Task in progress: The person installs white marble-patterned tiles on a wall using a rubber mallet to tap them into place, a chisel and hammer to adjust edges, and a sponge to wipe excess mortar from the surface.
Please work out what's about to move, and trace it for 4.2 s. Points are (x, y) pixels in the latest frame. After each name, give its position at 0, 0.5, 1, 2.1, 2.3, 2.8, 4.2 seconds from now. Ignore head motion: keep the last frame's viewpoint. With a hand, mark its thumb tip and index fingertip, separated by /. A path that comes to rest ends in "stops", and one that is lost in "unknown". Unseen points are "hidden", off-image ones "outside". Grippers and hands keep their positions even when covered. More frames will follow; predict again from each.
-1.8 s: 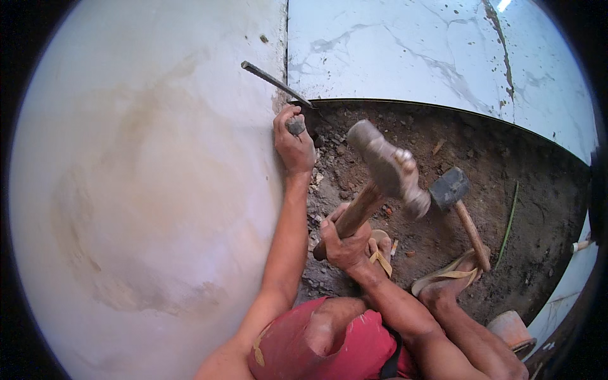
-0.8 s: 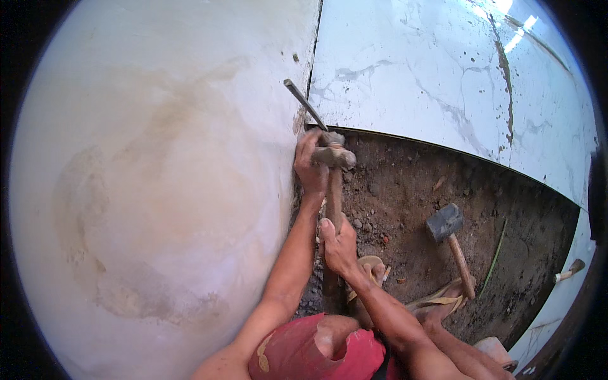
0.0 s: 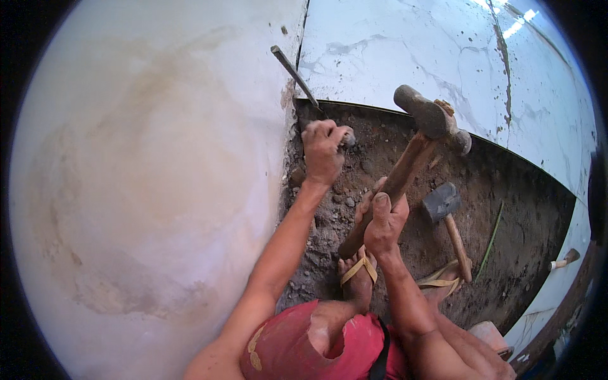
ball-peen hammer with wooden handle: (409, 162) (363, 185) (347, 171) (343, 169) (366, 173) (357, 187) (337, 173)
short steel chisel: (346, 140) (327, 127) (319, 124) (318, 120) (316, 116) (315, 121) (313, 135)
left hand: (335, 142)/(347, 127) (327, 128)/(329, 118) (324, 121)/(323, 116) (314, 121)/(317, 99) (312, 116)/(312, 98) (315, 117)/(313, 104) (323, 133)/(322, 126)
right hand: (379, 195)/(376, 186) (339, 217)/(341, 206) (332, 201)/(331, 205) (325, 194)/(328, 203) (332, 207)/(332, 205) (328, 209)/(327, 208) (329, 207)/(338, 202)

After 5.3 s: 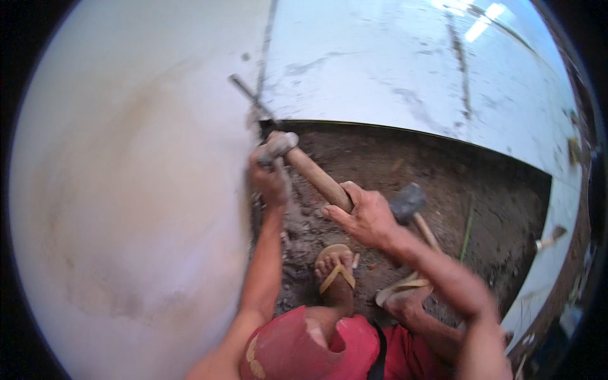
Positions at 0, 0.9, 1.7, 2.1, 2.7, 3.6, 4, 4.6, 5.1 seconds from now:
ball-peen hammer with wooden handle: (312, 171) (494, 237) stops
short steel chisel: (265, 160) (449, 215) (501, 243) stops
black rubber mallet: (418, 219) (418, 219) (406, 226) (458, 197) outside outside outside hidden (409, 87)
left hand: (279, 153)/(270, 146) (455, 249)/(461, 219) (456, 53)/(443, 15) (384, 44)/(363, 22) (335, 18)/(313, 7) (330, 21)/(306, 6) (342, 29)/(326, 2) (348, 49)/(336, 12) (341, 53)/(331, 17)
right hand: (333, 212)/(347, 197) (456, 225)/(440, 214) (429, 253)/(441, 239) (466, 228)/(466, 226) (387, 2)/(381, 15) outside outside unknown

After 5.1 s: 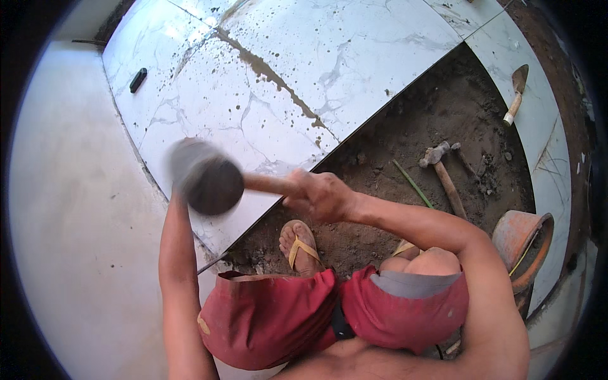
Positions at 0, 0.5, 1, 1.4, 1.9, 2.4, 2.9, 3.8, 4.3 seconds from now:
black rubber mallet: (252, 182) (220, 180) (230, 126) (222, 134) (371, 123) (481, 162) (475, 168) (475, 168) hidden
left hand: (216, 160)/(186, 139) (205, 168)/(189, 142) (218, 152)/(186, 132) (221, 155)/(189, 130) (217, 156)/(184, 134) (214, 108)/(195, 90) (224, 112)/(200, 90) (206, 126)/(187, 97) (198, 135)/(183, 103)
right hand: (290, 201)/(291, 183) (287, 210)/(284, 193) (263, 167)/(265, 154) (263, 164)/(268, 152) (372, 152)/(376, 134) (482, 192)/(493, 176) (374, 344)/(386, 335) (483, 172)/(481, 175) (455, 61)/(460, 50)

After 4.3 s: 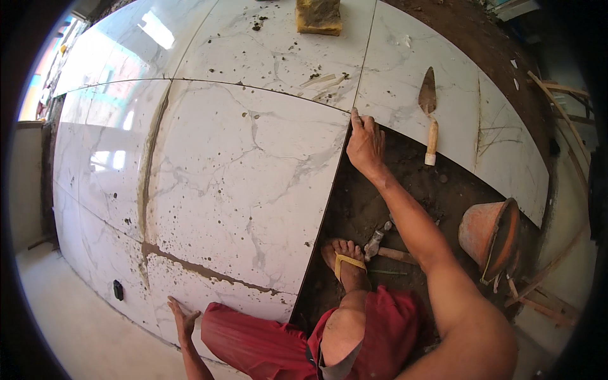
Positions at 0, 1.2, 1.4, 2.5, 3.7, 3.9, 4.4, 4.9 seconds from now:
black rubber mallet: hidden (407, 208) (436, 210) (453, 175) (433, 173) (434, 175) (407, 169) (399, 191)
left hand: (199, 312)/(170, 294) (306, 127)/(291, 96) (335, 131)/(336, 102) (325, 135)/(344, 107) (324, 138)/(344, 110) (326, 138)/(344, 111) (330, 141)/(347, 114) (219, 200)/(200, 174)
right hand: (358, 133)/(357, 113) (402, 218)/(418, 190) (435, 212)/(445, 176) (471, 172)/(468, 159) (461, 177)/(457, 166) (458, 176)/(453, 167) (430, 166)/(427, 161) (419, 112)/(425, 96)

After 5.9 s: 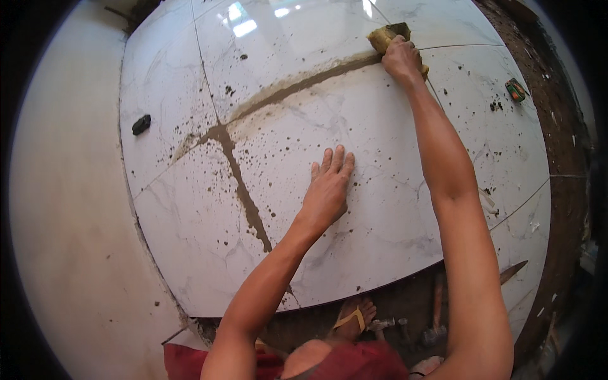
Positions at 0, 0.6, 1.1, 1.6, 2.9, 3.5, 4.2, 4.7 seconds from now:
dirty yellow sponge: (394, 44) (302, 65) (235, 98) (229, 86) (292, 263) (306, 316) (303, 264) (302, 311)
left hand: (337, 183)/(345, 154) (198, 231)/(181, 204) (197, 245)/(176, 212) (197, 242)/(176, 208) (157, 204)/(150, 194) (162, 203)/(155, 192) stops
right hand: (392, 49)/(400, 42) (298, 75)/(308, 64) (233, 110)/(238, 99) (224, 88)/(220, 79) (293, 265)/(283, 257) (311, 329)/(306, 317) (317, 272)/(332, 247) (313, 322)/(301, 305)

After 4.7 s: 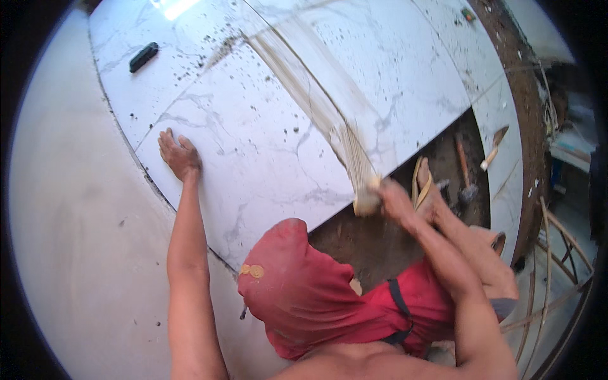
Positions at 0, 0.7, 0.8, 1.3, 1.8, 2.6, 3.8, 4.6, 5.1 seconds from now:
dirty yellow sponge: (369, 196) (255, 22) (235, 34) (141, 113) (201, 57) (330, 89) (320, 37) (364, 168) (336, 119)
left hand: (181, 139)/(167, 130) (178, 142)/(162, 134) (180, 141)/(160, 134) (169, 162)/(162, 160) (168, 167)/(162, 163) (168, 164)/(161, 158) (172, 157)/(166, 151) (169, 150)/(160, 148) (174, 148)/(165, 142)
right hand: (385, 199)/(369, 186) (259, 24)/(257, 12) (240, 36)/(236, 25) (145, 106)/(133, 113) (196, 66)/(192, 69) (330, 90)/(322, 91) (325, 41)/(308, 34) (369, 168)/(356, 164) (358, 121)/(337, 106)

